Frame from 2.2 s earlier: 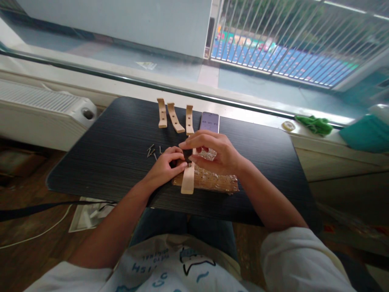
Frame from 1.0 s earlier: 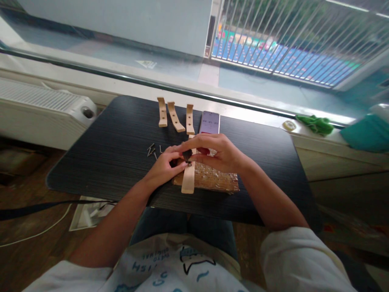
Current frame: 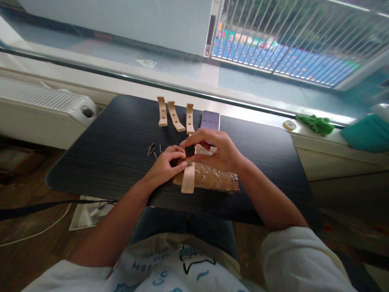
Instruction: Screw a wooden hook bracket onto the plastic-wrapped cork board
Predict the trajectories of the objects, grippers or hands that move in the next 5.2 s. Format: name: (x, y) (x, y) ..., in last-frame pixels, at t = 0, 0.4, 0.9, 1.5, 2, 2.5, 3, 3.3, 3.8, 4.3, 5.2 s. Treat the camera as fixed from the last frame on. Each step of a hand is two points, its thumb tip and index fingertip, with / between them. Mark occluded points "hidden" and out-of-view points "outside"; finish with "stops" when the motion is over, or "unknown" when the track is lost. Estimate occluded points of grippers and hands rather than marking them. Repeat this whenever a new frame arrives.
right hand: (186, 159)/(181, 147) (186, 159)/(183, 147) (185, 156)/(184, 143) (190, 154)/(182, 147) (190, 156)/(176, 151) (192, 155)/(175, 153) (190, 153)/(175, 148) (190, 154)/(176, 146) (187, 156)/(180, 147) (185, 156)/(187, 146) (185, 152)/(188, 140)

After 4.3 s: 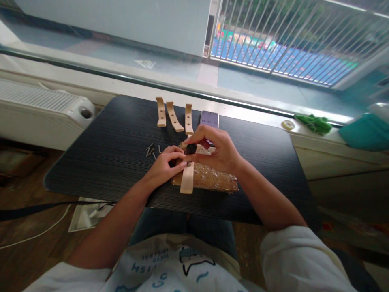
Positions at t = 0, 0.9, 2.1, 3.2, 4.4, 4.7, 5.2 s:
right hand: (184, 157)/(185, 146) (184, 153)/(186, 141) (188, 157)/(176, 151) (182, 158)/(181, 147) (185, 158)/(183, 146) (187, 157)/(180, 146) (188, 157)/(175, 152)

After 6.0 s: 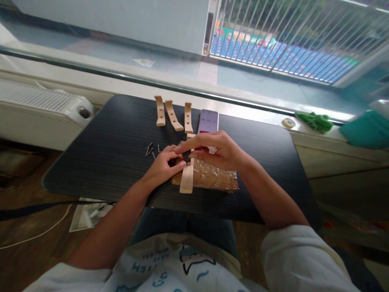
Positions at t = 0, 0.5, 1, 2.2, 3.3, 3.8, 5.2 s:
small black screwdriver: (187, 154) (188, 151) stops
right hand: (191, 154)/(174, 152) (187, 156)/(179, 148) (186, 159)/(180, 147) (183, 157)/(186, 145) (184, 156)/(182, 146) (190, 152)/(181, 145) (184, 156)/(178, 148)

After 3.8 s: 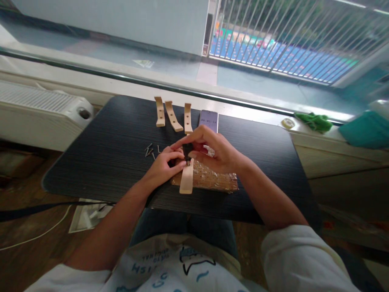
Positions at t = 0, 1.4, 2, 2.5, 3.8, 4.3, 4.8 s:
right hand: (190, 152)/(181, 146) (184, 157)/(178, 149) (183, 158)/(182, 147) (182, 157)/(184, 148) (188, 156)/(171, 153) (189, 158)/(170, 154) (187, 157)/(175, 150)

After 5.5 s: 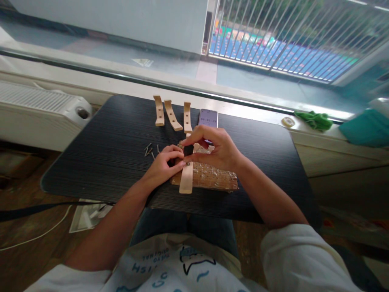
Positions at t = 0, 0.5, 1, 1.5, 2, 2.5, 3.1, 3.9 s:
right hand: (183, 157)/(181, 146) (180, 162)/(186, 149) (182, 156)/(181, 148) (186, 158)/(175, 151) (189, 155)/(172, 151) (187, 156)/(172, 148) (184, 158)/(178, 149) (182, 157)/(186, 146)

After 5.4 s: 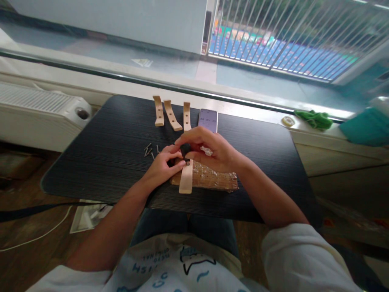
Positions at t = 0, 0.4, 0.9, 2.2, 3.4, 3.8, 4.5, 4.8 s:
right hand: (187, 154)/(178, 148) (189, 154)/(175, 152) (186, 159)/(176, 153) (181, 155)/(185, 144) (186, 157)/(174, 148) (185, 158)/(172, 151) (182, 159)/(180, 147) (182, 157)/(182, 147)

